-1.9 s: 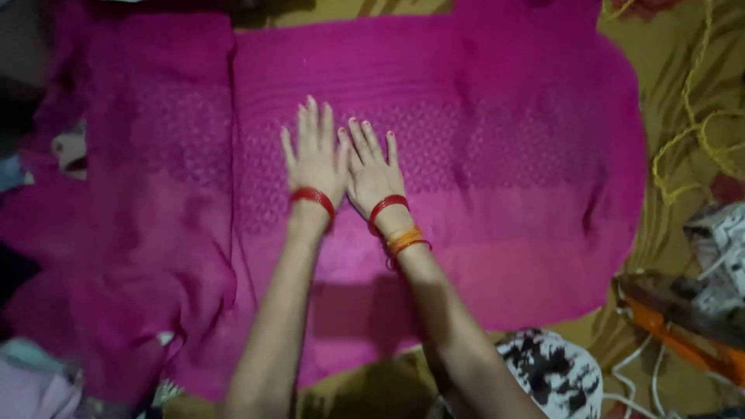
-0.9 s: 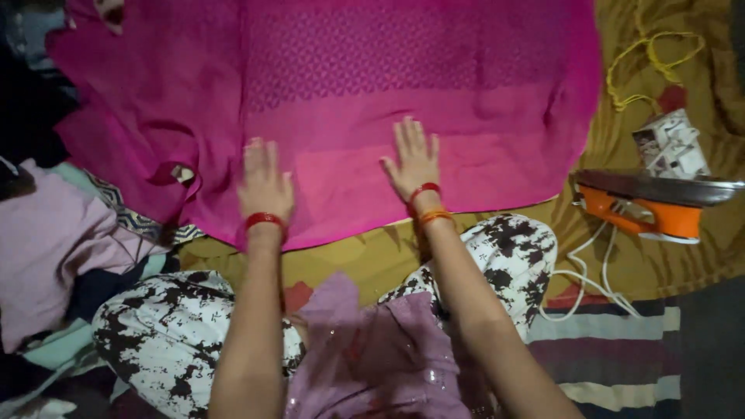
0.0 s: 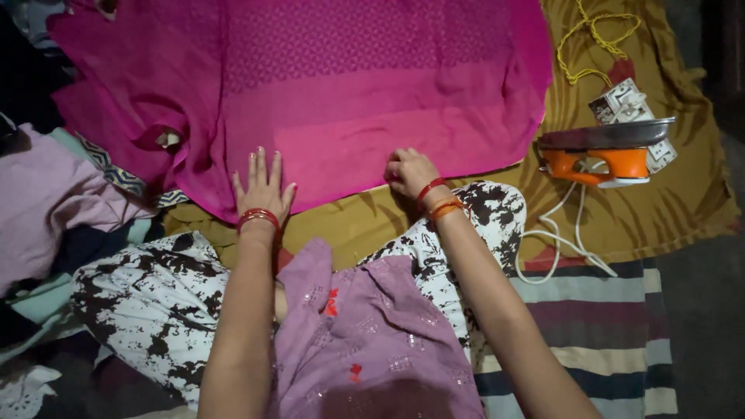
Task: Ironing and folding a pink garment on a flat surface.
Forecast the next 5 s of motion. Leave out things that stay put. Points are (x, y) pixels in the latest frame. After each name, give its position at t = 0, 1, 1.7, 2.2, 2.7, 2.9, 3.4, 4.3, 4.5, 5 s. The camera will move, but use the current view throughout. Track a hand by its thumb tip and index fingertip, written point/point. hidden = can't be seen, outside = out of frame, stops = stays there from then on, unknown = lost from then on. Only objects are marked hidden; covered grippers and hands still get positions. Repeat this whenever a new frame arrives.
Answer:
orange and white electric iron: (603, 154) (603, 154) (603, 154) (580, 156) (598, 125) (537, 95) (441, 121) (423, 133) (415, 125) (391, 143)
pink patterned garment: (309, 76) (304, 71) (326, 61) stops
left hand: (294, 184)/(276, 152) (307, 173)/(286, 139) (381, 176)/(375, 138) (407, 164)/(396, 130) (408, 160)/(399, 125) (402, 163)/(392, 130) (346, 162)/(332, 133) (312, 160)/(294, 129) stops
right hand: (392, 182)/(390, 176) (383, 157)/(387, 136) (531, 95)/(555, 79) (567, 171)/(575, 173) (589, 157)/(605, 165) (535, 97)/(539, 97) (423, 111)/(427, 104) (404, 145)/(415, 118) (393, 134)/(415, 117) (374, 157)/(386, 127)

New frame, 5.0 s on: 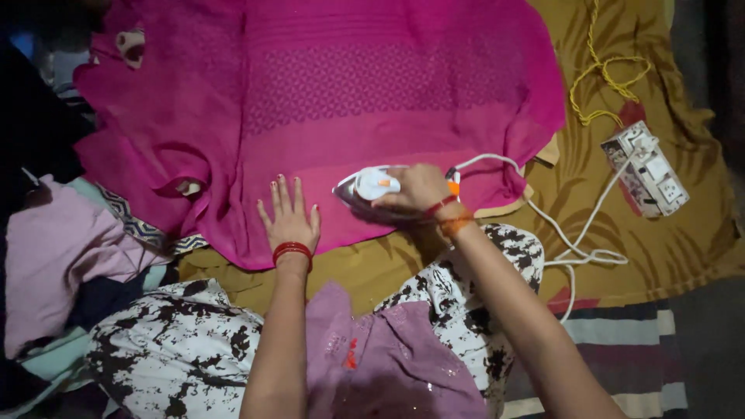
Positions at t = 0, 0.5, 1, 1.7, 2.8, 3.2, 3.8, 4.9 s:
orange and white electric iron: (390, 192) (364, 167) (333, 205) (315, 223) (297, 146) (327, 192) (362, 145) (399, 94)
left hand: (315, 208)/(295, 177) (316, 208)/(296, 178) (296, 226)/(267, 181) (261, 208)/(256, 178) (277, 206)/(261, 175) (295, 193)/(285, 163) (316, 177)/(298, 148) (337, 159)/(319, 130)
right hand: (374, 205)/(384, 174) (342, 162)/(368, 150) (312, 210)/(330, 179) (300, 233)/(318, 209) (289, 130)/(304, 122) (324, 177)/(338, 167) (360, 131)/(377, 127) (400, 75)/(419, 77)

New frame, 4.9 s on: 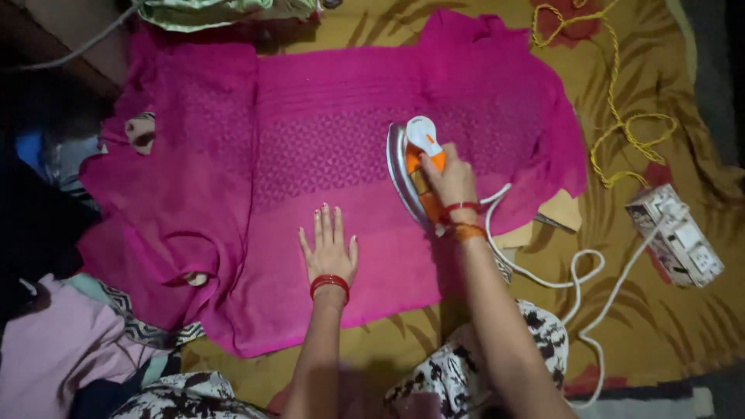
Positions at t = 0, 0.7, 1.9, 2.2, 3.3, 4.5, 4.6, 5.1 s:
orange and white electric iron: (419, 172) (400, 178) (330, 131) (318, 103) (332, 108) (395, 149) (397, 135) (408, 96)
left hand: (353, 237)/(335, 207) (353, 238)/(336, 208) (306, 232)/(280, 207) (306, 231)/(280, 204) (308, 233)/(281, 206) (305, 233)/(278, 206) (304, 233)/(277, 206) (310, 233)/(284, 206)
right hand: (421, 156)/(440, 156) (394, 166)/(412, 156) (324, 121)/(347, 112) (308, 84)/(330, 77) (325, 84)/(349, 80) (395, 129)/(417, 128) (396, 113)/(418, 113) (409, 70)/(432, 68)

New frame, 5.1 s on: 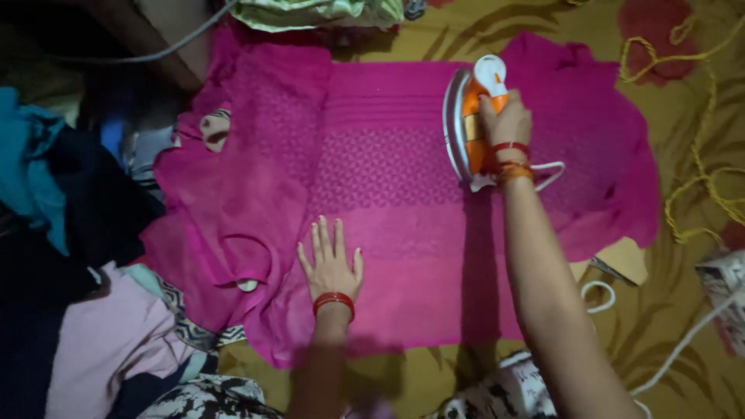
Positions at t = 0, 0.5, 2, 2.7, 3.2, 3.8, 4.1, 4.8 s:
orange and white electric iron: (476, 122) (471, 177) (396, 204) (388, 275) (379, 295) (378, 302) (380, 264) (422, 257)
left hand: (357, 248)/(335, 217) (356, 247)/(334, 216) (351, 251)/(329, 220) (338, 286)/(325, 254) (342, 291)/(328, 260) (346, 296)/(333, 263) (350, 297)/(342, 265) (373, 297)/(366, 263)
right hand: (483, 96)/(506, 97) (478, 158)/(496, 159) (397, 191)/(418, 185) (387, 266)/(408, 254) (377, 292)/(399, 273) (373, 291)/(392, 269) (378, 248)/(393, 237) (425, 242)/(442, 238)

